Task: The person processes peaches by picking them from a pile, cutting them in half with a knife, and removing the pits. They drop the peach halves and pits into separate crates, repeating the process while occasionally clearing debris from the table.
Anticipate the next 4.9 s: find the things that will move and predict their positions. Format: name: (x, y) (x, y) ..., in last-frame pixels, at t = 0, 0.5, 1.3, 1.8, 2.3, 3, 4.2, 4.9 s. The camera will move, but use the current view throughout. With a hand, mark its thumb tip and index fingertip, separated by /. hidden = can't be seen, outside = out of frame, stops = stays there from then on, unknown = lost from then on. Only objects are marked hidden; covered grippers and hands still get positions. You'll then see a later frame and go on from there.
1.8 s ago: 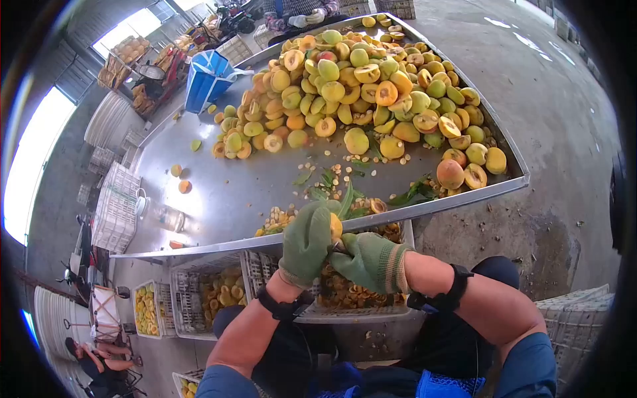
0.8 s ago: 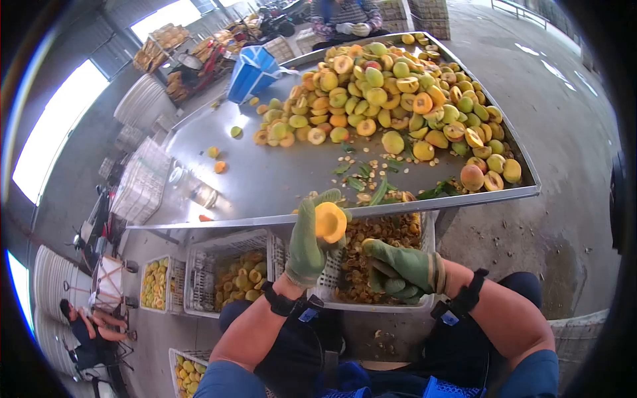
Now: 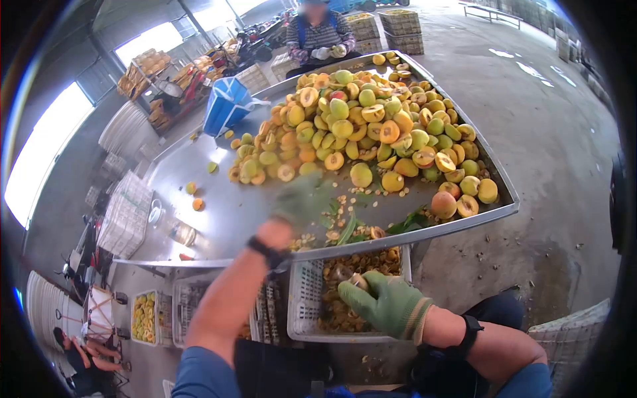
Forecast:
wooden-handled pitting knife: (360, 284) (382, 217) (339, 220) (332, 248) (334, 253) (337, 266) (338, 315) (336, 309)
yellow peach half: (361, 175) (327, 184) (314, 243) (316, 244) (320, 245) (327, 250) (332, 302) (325, 292)
left hand: (326, 195)/(323, 185) (321, 181)/(332, 170) (326, 257)/(315, 220) (300, 224)/(324, 222) (308, 228)/(325, 225) (327, 246)/(331, 234) (327, 295)/(344, 288) (319, 291)/(329, 276)
right hand: (348, 301)/(352, 290) (364, 222)/(367, 237) (328, 224)/(338, 221) (328, 260)/(331, 244) (326, 265)/(335, 256) (328, 283)/(335, 284) (337, 335)/(339, 349) (330, 331)/(338, 340)

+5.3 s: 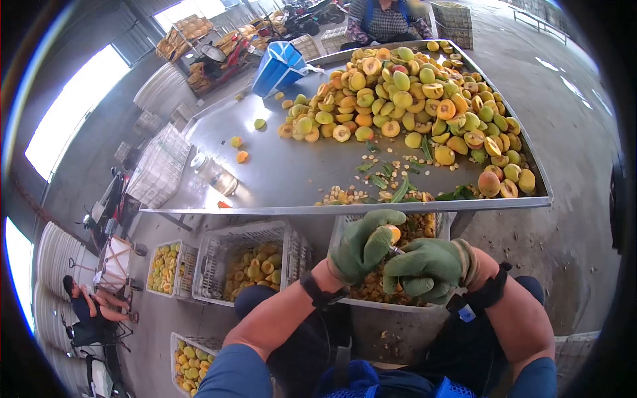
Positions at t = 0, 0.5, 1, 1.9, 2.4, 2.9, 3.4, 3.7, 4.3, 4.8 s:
wooden-handled pitting knife: (397, 252) (409, 268) (417, 248) (427, 218) (383, 179) (383, 207) (392, 224) (393, 225) (395, 229) (391, 231)
yellow peach half: (389, 235) (340, 223) hidden hidden hidden hidden hidden hidden hidden hidden
yellow peach half: (341, 133) (341, 133) (341, 133) (352, 157) (362, 182) (362, 201) (384, 207) (382, 210) (389, 214) (386, 216)
left hand: (389, 236)/(395, 217) (314, 198)/(356, 201) (272, 240)/(269, 241) (343, 137)/(336, 132) (356, 171)/(363, 166) (350, 182)/(370, 178) (372, 189)/(387, 188) (372, 195)/(384, 193) (377, 195)/(390, 191) (380, 200)/(390, 196)
right hand: (396, 273)/(390, 290) (394, 249)/(395, 298) (373, 275)/(391, 286) (413, 209)/(406, 216) (373, 184)/(372, 203) (375, 215)/(384, 213) (384, 229)/(395, 224) (382, 234)/(393, 231) (388, 237)/(400, 238) (385, 243)/(391, 239)

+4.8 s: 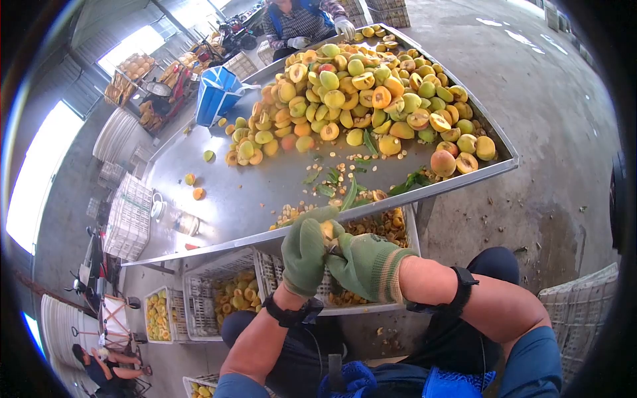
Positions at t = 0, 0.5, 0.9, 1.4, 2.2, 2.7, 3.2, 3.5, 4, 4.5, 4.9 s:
wooden-handled pitting knife: (335, 248) (338, 249) (338, 252) (337, 257) (333, 267) (340, 267) (346, 267) (349, 267) (394, 238) (371, 191) (365, 191)
yellow peach half: (326, 233) (333, 230) (337, 232) (332, 240) (322, 255) (297, 275) (239, 289) hidden hidden hidden hidden
red-blushed peach half: (305, 143) (305, 143) (305, 143) (305, 143) (305, 143) (305, 143) (305, 143) (305, 143) (305, 143) (313, 161) (299, 146)
left hand: (312, 223)/(326, 212) (319, 230)/(330, 213) (325, 226)/(335, 214) (344, 245)/(353, 231) (309, 248)/(335, 235) (274, 259)/(315, 248) (228, 272)/(256, 276) (232, 253)/(229, 248) (312, 143)/(306, 128) (309, 158)/(304, 150) (290, 138)/(309, 139)
right hand: (329, 263)/(339, 255) (334, 264)/(347, 259) (333, 265)/(346, 260) (346, 276)/(354, 286) (326, 285)/(336, 297) (314, 284)/(314, 314) (320, 288)/(336, 303) (348, 284)/(340, 245) (374, 221)/(361, 208) (355, 173)/(353, 161) (345, 178)/(340, 159)

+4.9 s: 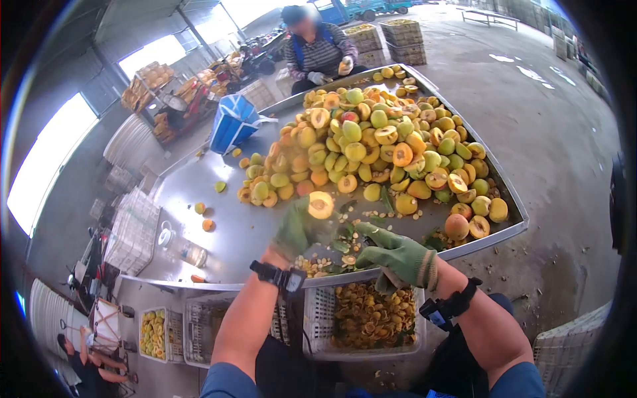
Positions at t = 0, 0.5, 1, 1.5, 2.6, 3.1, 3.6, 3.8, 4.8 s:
wooden-handled pitting knife: (383, 264) (361, 292) (370, 289) (381, 288) (387, 299) (396, 295) (382, 304) (381, 300) (380, 342)
red-blushed peach half: (320, 205) (316, 256) (305, 295) (327, 311) (348, 326) (349, 335) (352, 336) (355, 340) (336, 330)
left hand: (312, 198)/(331, 201) (308, 244)/(321, 237) (295, 285)/(310, 272) (306, 297)/(340, 291) (340, 333)/(354, 300) (363, 353)/(362, 312) (344, 314)/(368, 307) (350, 318)/(371, 310) (346, 322)/(351, 309)
right hand: (367, 253)/(361, 228) (360, 259)/(335, 274) (335, 292)/(330, 295) (346, 281)/(328, 283) (356, 298)/(340, 307) (356, 301)/(344, 303) (345, 318)/(330, 309) (348, 318)/(332, 307) (391, 332)/(375, 326)

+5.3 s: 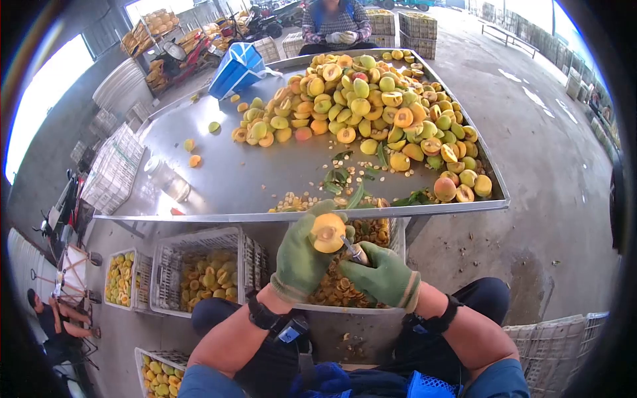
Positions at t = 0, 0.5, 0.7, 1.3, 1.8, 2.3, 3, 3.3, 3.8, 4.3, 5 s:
wooden-handled pitting knife: (357, 254) (361, 258) (363, 259) (350, 270) (350, 271) (347, 277) (361, 276) (358, 272) (361, 274) (363, 275) (351, 185)
red-blushed peach half: (327, 233) (343, 243) (351, 247) (346, 248) (348, 247) (345, 250) (354, 259) (352, 255) (276, 247) hidden hidden
large yellow-green peach half: (258, 129) (258, 129) (258, 129) (258, 129) (258, 129) (258, 129) (258, 129) (258, 129) (258, 129) (258, 129) (301, 156)
left hand: (307, 213)/(331, 207) (330, 227)/(347, 222) (339, 227)/(358, 226) (334, 230)/(347, 226) (336, 229)/(348, 227) (350, 254)/(343, 232) (347, 248)/(356, 240) (336, 234)/(356, 232) (263, 223)/(288, 230) (248, 153)/(233, 141) (291, 137)/(310, 140)
right hand: (343, 268)/(347, 266) (355, 264)/(362, 254) (359, 269)/(361, 240) (348, 272)/(358, 263) (352, 271)/(361, 263) (342, 279)/(353, 271) (354, 295)/(346, 303) (355, 286)/(358, 304) (341, 273)/(359, 296) (360, 301)/(355, 287) (343, 194)/(353, 195)

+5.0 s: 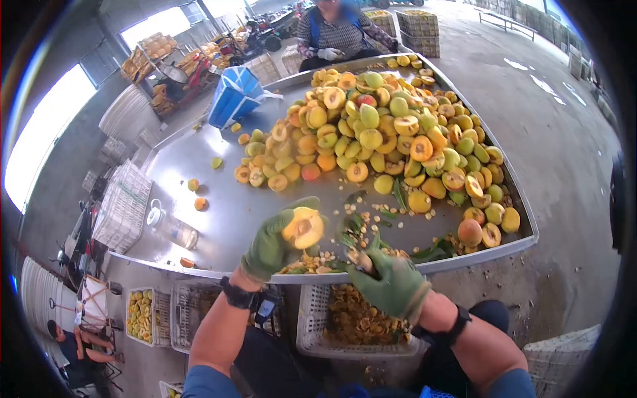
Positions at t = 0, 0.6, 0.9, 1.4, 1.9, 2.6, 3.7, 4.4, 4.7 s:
wooden-handled pitting knife: (363, 262) (357, 271) (350, 275) (347, 287) (347, 293) (347, 313) (330, 373) (354, 344) (341, 361)
large yellow-green peach half: (303, 228) (338, 265) (339, 270) (339, 275) (342, 279) (337, 294) (335, 345) (259, 326) (298, 346)
left hand: (288, 210)/(313, 204) (330, 249)/(348, 240) (333, 252)/(346, 245) (331, 264)/(337, 250) (336, 267)/(341, 256) (331, 289)/(338, 269) (308, 345)/(335, 311) (238, 311)/(263, 305) (275, 331)/(308, 325)
right hand: (354, 275)/(366, 272) (348, 283)/(354, 272) (343, 288)/(352, 282) (339, 299)/(342, 296) (339, 305)/(340, 303) (334, 329)/(333, 336) (336, 382)/(344, 397) (336, 361)/(352, 351) (328, 377)/(338, 370)

